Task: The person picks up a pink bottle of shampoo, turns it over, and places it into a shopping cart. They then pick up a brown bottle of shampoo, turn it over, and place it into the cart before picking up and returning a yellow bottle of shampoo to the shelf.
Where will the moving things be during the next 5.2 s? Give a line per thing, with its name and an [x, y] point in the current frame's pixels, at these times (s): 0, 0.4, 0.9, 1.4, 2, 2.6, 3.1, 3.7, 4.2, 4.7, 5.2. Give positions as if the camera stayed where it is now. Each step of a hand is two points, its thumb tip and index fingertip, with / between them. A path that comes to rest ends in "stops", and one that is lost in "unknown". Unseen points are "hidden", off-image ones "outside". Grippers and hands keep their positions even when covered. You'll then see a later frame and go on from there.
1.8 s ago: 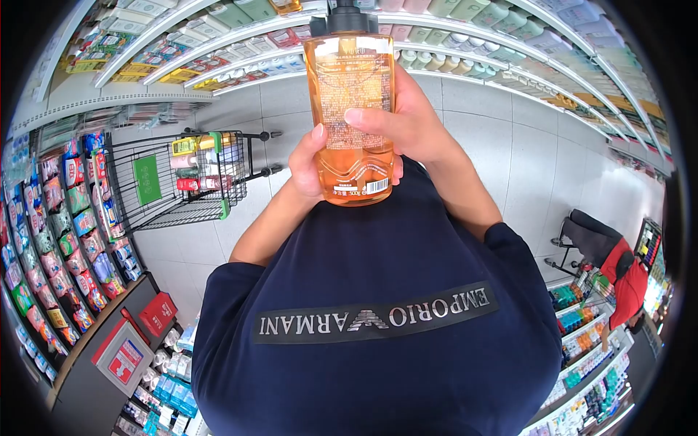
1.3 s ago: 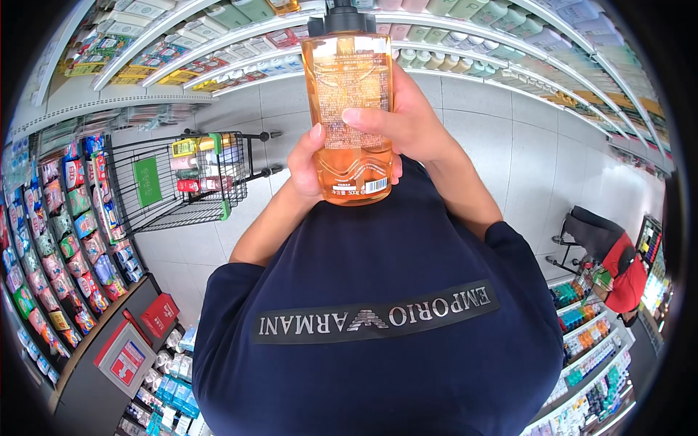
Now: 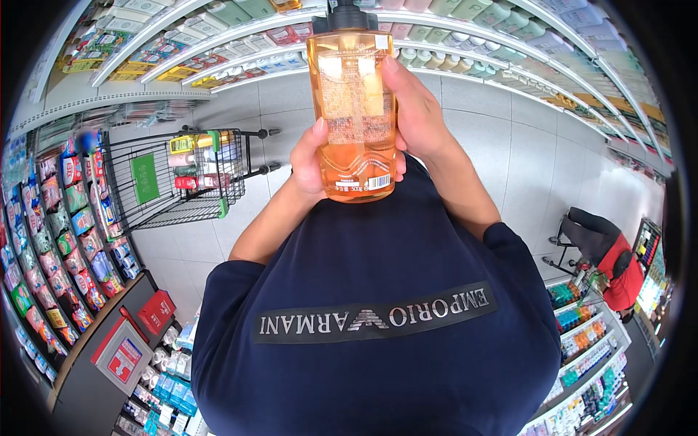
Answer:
amber-brown pump shampoo bottle: [353, 112] [351, 113] [353, 111] [355, 108] [364, 95] [391, 101] [379, 92] [379, 91] [370, 89] [256, 96] [153, 152]
left hand: [315, 114]/[393, 115] [309, 109]/[392, 113] [312, 106]/[392, 112] [350, 149]/[388, 110] [380, 146]/[370, 97] [389, 157]/[386, 109] [386, 143]/[372, 104] [383, 132]/[368, 103] [349, 114]/[356, 100] [232, 126]/[250, 109] [160, 172]/[161, 156]
right hand: [388, 59]/[350, 67] [384, 62]/[347, 67] [384, 61]/[349, 66] [383, 69]/[374, 37] [350, 89]/[353, 47] [437, 62]/[358, 36] [397, 58]/[368, 39] [388, 53]/[374, 42] [391, 48]/[361, 43] [250, 92]/[251, 77] [147, 157]/[155, 145]

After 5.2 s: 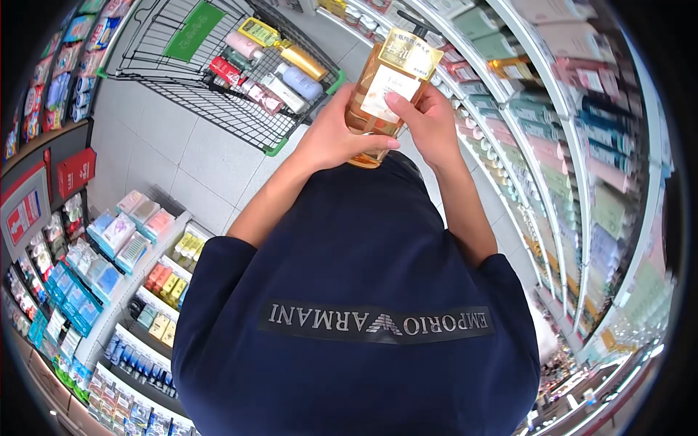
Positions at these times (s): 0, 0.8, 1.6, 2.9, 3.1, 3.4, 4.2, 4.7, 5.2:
amber-brown pump shampoo bottle: [390, 95] [255, 90] [257, 110] [256, 109] [257, 109] [258, 110] [274, 120] stops
wire shopping cart with green trim: [234, 68] [234, 68] [234, 68] [234, 68] [234, 68] [234, 68] [231, 51] [239, 57] [240, 61]
left hand: [399, 144]/[374, 98] [271, 88]/[263, 88] [270, 112]/[257, 119] [270, 112]/[264, 120] [271, 113]/[266, 121] [273, 116]/[269, 120] [290, 122]/[287, 118] [312, 132]/[297, 117] [321, 128]/[309, 117]
right hand: [390, 97]/[390, 84] [317, 113]/[317, 111] [330, 126]/[331, 125] [345, 127]/[345, 127] [348, 126]/[348, 127] [353, 122]/[353, 124] [369, 140]/[373, 143] [409, 216]/[409, 216] [411, 241]/[409, 241]

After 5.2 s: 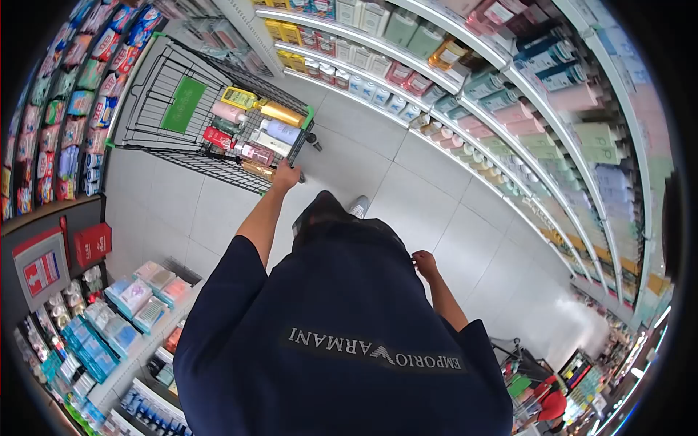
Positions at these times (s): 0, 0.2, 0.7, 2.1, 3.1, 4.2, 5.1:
wire shopping cart with green trim: [218, 120] [216, 121] [202, 140] [181, 113] [208, 123] [249, 121] [293, 155]
left hand: [298, 166]/[287, 160] [310, 167]/[295, 158] [209, 183]/[204, 168] [143, 123]/[148, 123] [150, 107]/[155, 106] [186, 96]/[193, 93] [216, 123]/[224, 120]
right hand: [412, 255]/[410, 256] [397, 246]/[396, 245] [275, 215]/[274, 211] [126, 162]/[138, 153] [144, 185]/[150, 189] [174, 179]/[178, 186] [200, 213]/[204, 219]

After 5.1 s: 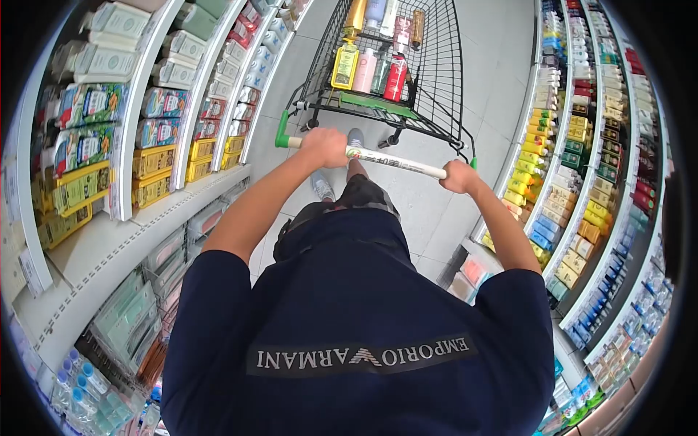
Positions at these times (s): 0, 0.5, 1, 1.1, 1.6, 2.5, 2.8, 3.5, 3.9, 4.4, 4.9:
wire shopping cart with green trim: [376, 71] [398, 56] stops
yellow pump shampoo bottle: [345, 66] [345, 66] [349, 67] [348, 71] [345, 79] [357, 68] [372, 54] [332, 72] [238, 129] [194, 166] [176, 164]
left hand: [342, 157]/[336, 151] [367, 149]/[355, 146] [362, 76]/[354, 76] [356, 82]/[347, 80] [355, 85]/[333, 71] [370, 79]/[347, 62] [396, 70]/[365, 45] [331, 91]/[308, 65] [167, 201]/[185, 166] [151, 262]/[142, 224] [158, 251]/[131, 230]
right hand: [445, 181]/[449, 180] [449, 189]/[453, 186] [376, 63]/[378, 65] [366, 58]/[370, 59] [348, 54]/[361, 55] [365, 49]/[376, 45] [385, 38]/[394, 27] [330, 56]/[323, 24] [185, 165]/[176, 119] [128, 222]/[125, 201] [134, 236]/[119, 188]

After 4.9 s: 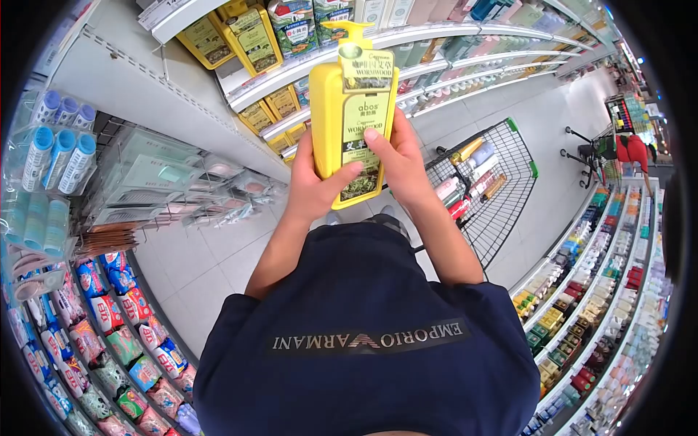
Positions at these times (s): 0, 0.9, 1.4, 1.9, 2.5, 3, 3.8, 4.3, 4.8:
yellow pump shampoo bottle: [354, 129] [363, 187] [338, 188] [326, 190] [317, 179] [327, 179] [318, 183] [324, 186] [310, 175]
left hand: [356, 162]/[337, 124] [368, 222]/[350, 176] [351, 223]/[332, 176] [291, 188]/[311, 147] [333, 192]/[283, 142] [343, 195]/[275, 137] [326, 184]/[290, 145] [310, 173]/[288, 144] [335, 188]/[293, 150]
right hand: [365, 134]/[372, 99] [356, 208]/[361, 172] [358, 227]/[344, 187] [342, 218]/[329, 204] [352, 181]/[332, 181] [357, 185]/[334, 195] [359, 202]/[325, 194] [365, 199]/[326, 196] [337, 213]/[335, 172]

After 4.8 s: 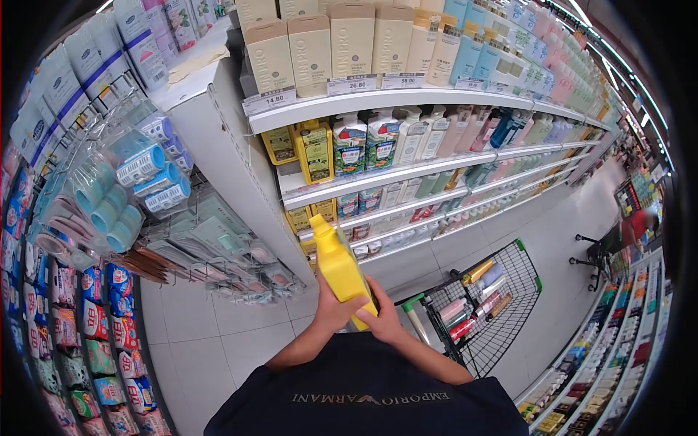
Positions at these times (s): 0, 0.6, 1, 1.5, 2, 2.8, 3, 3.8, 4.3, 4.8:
yellow pump shampoo bottle: [344, 278] [338, 281] [322, 242] [300, 177] [294, 162] [290, 161] [290, 161] [286, 158] stops
left hand: [362, 291]/[335, 256] [332, 294]/[337, 253] [329, 237]/[308, 222] [315, 181]/[282, 169] [305, 170]/[274, 152] [299, 169]/[276, 150] [296, 170]/[276, 150] [294, 157]/[277, 144] [291, 146]/[276, 143] [289, 150]/[267, 142]
right hand: [358, 311]/[361, 280] [356, 304]/[348, 292] [339, 271]/[344, 246] [316, 203]/[322, 174] [302, 180]/[314, 152] [305, 176]/[307, 153] [303, 178]/[306, 153] [298, 179]/[307, 150] [338, 234]/[339, 209] [352, 259]/[347, 233]

